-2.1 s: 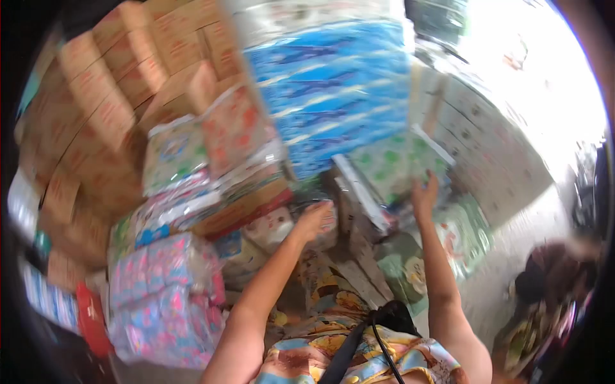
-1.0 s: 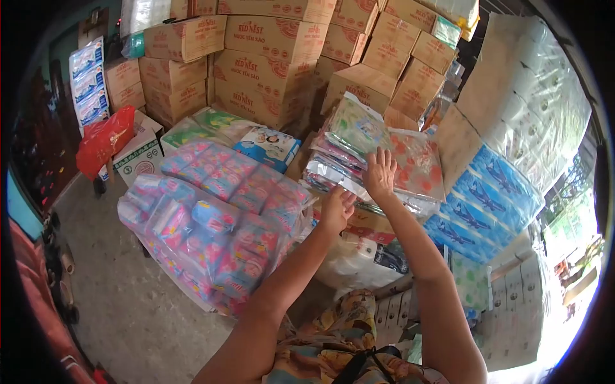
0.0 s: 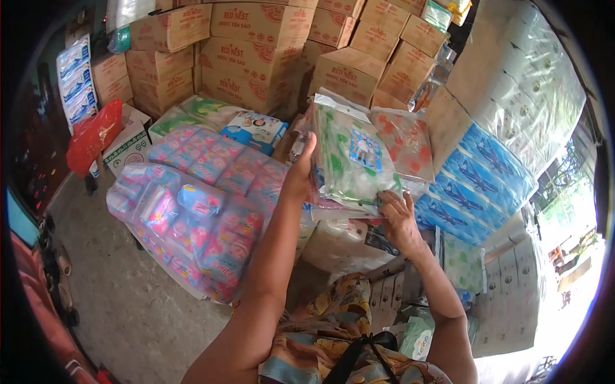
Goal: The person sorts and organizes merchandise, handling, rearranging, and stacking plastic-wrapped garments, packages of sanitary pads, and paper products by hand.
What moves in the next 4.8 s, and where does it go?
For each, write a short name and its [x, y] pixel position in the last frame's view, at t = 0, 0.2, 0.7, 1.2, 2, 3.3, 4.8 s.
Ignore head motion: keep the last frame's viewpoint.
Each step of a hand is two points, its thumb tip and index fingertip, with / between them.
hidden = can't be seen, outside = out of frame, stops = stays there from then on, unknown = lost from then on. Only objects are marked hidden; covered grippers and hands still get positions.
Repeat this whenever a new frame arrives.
green-dotted raincoat packs: [352, 156] [351, 158] [354, 182] [415, 252] [451, 324] [457, 324] [457, 324]
orange-dotted raincoat packs: [405, 144] [405, 144] [405, 144] [405, 144] [405, 144] [405, 144] [405, 197]
left hand: [313, 135]/[330, 137] [325, 145]/[333, 148] [321, 171]/[327, 172] [412, 229]/[417, 230] [434, 306]/[424, 294] [395, 202]/[389, 207] [382, 197]/[385, 195]
right hand: [388, 219]/[384, 212] [383, 225]/[381, 215] [416, 187]/[398, 188] [455, 266]/[448, 256] [460, 339]/[458, 334] [465, 264]/[461, 262] [439, 233]/[435, 230]

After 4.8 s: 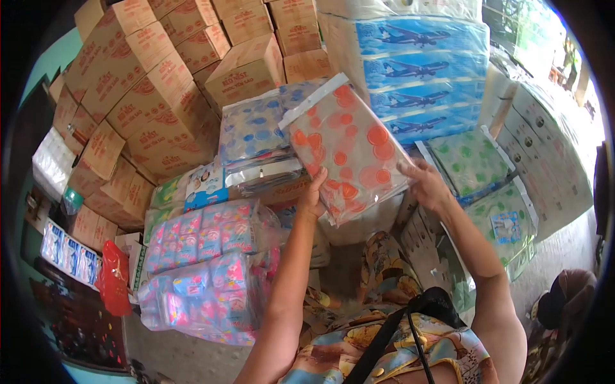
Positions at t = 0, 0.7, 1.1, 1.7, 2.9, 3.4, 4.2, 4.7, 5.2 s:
orange-dotted raincoat packs: [346, 152] [363, 168] [446, 176] [466, 150] [469, 155] [479, 150] stops
blue-dotted raincoat packs: [252, 127] [252, 127] [252, 127] [252, 127] [252, 127] [252, 127] [252, 127] [238, 140] [281, 183]
left hand: [324, 169]/[331, 161] [343, 206]/[342, 185] [428, 177]/[430, 164] [451, 153]/[445, 134] [451, 167]/[446, 145] [327, 150]/[326, 148] [257, 176]/[259, 172] [240, 182]/[256, 173] [229, 206]/[250, 188]
right hand: [407, 162]/[403, 159] [414, 172]/[406, 153] [487, 195]/[484, 173] [484, 161]/[484, 161] [486, 165]/[500, 154] [393, 171]/[392, 157] [263, 152]/[246, 140] [252, 163]/[237, 154] [331, 213]/[305, 208]

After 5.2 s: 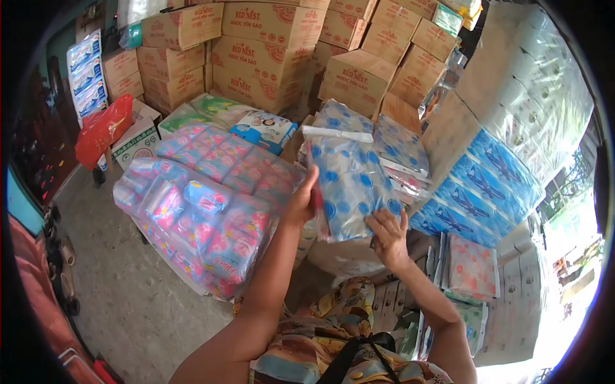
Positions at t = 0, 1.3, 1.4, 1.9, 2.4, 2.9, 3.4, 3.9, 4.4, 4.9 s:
blue-dotted raincoat packs: [351, 184] [456, 270] [467, 289] [466, 328] [470, 327] stops
left hand: [311, 166]/[333, 168] [444, 263]/[448, 246] [461, 275]/[462, 263] [454, 309]/[458, 294] [450, 310]/[456, 292] [445, 279]/[445, 262] [440, 258]/[433, 243] [382, 193]/[379, 193] [368, 195]/[366, 196] [365, 198]/[364, 200]
right hand: [379, 235]/[370, 217] [492, 301]/[480, 284] [488, 316]/[488, 302] [473, 342]/[475, 341] [475, 347]/[483, 352] [487, 284]/[486, 286] [485, 273]/[496, 270] [429, 192]/[431, 183] [401, 172]/[404, 168] [393, 171]/[394, 159]

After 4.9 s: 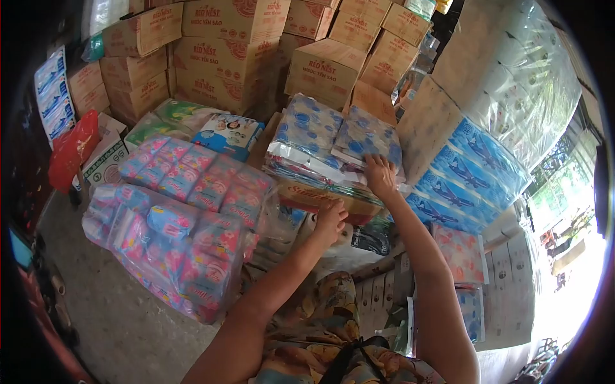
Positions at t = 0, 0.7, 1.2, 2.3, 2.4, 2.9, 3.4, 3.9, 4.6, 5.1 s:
blue-dotted raincoat packs: [369, 139] [376, 191] [369, 214] [480, 252] [477, 250] [471, 252] stops
left hand: [341, 201]/[340, 202] [341, 173]/[361, 181] [354, 196]/[359, 197] [467, 238]/[460, 219] [462, 237]/[457, 213] [453, 250]/[447, 227] [447, 248]/[430, 235] [359, 212]/[357, 216] [303, 203]/[302, 204] [303, 207]/[307, 208]
right hand: [369, 168]/[369, 156] [402, 244]/[397, 234] [426, 230]/[433, 214] [488, 271]/[491, 270] [484, 266]/[486, 266] [480, 261]/[477, 260] [478, 269]/[481, 268] [437, 240]/[439, 233] [313, 165]/[310, 141] [320, 146]/[318, 141]

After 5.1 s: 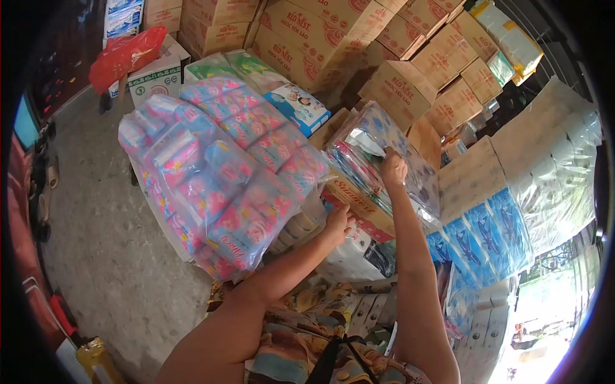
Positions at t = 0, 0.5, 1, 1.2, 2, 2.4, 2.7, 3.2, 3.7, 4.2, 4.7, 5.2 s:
blue-dotted raincoat packs: [379, 136] [376, 136] [377, 132] [377, 146] [372, 222] [395, 241] [440, 286] [444, 360] [436, 355] [435, 354] [440, 354] [445, 356]
left hand: [347, 203]/[349, 206] [345, 205]/[345, 210] [344, 203]/[347, 210] [338, 194]/[350, 202] [365, 225]/[366, 216] [374, 246]/[375, 230] [436, 275]/[440, 260] [444, 334]/[444, 328] [434, 331]/[437, 317] [427, 360]/[433, 350] [429, 296]/[437, 282] [356, 168]/[355, 173]
right hand: [385, 157]/[385, 152] [371, 164]/[380, 153] [389, 152]/[388, 145] [404, 177]/[399, 163] [384, 283]/[392, 263] [433, 281]/[432, 257] [456, 319]/[458, 309] [446, 379]/[446, 374] [445, 378]/[446, 380] [435, 357]/[442, 354] [439, 340]/[453, 330] [380, 201]/[394, 176]

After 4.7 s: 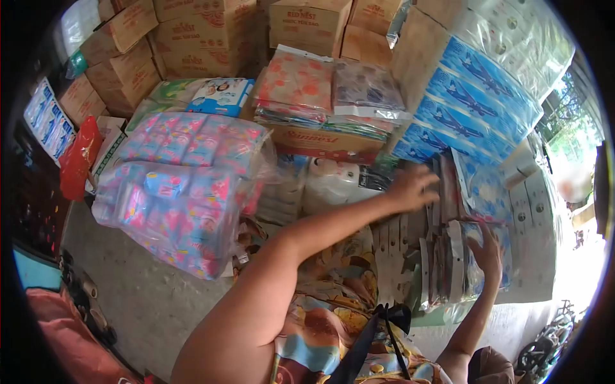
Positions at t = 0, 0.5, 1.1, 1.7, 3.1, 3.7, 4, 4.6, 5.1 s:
orange-dotted raincoat packs: [297, 82] [297, 82] [286, 73] [297, 128] [494, 190] [491, 189] [495, 191] [474, 181] [479, 185]
left hand: [432, 198]/[434, 178] [285, 112]/[290, 117] [275, 116]/[291, 120] [262, 121]/[278, 117] [452, 186]/[450, 183] [479, 194]/[474, 167] [489, 209]/[491, 183] [481, 212]/[483, 194] [470, 212]/[473, 190]
right hand: [472, 243]/[484, 225] [324, 127]/[320, 96] [305, 95]/[295, 86] [341, 159]/[325, 146] [510, 219]/[512, 213] [502, 200]/[498, 201] [508, 207]/[515, 202] [490, 187]/[492, 184] [484, 186]/[488, 184]

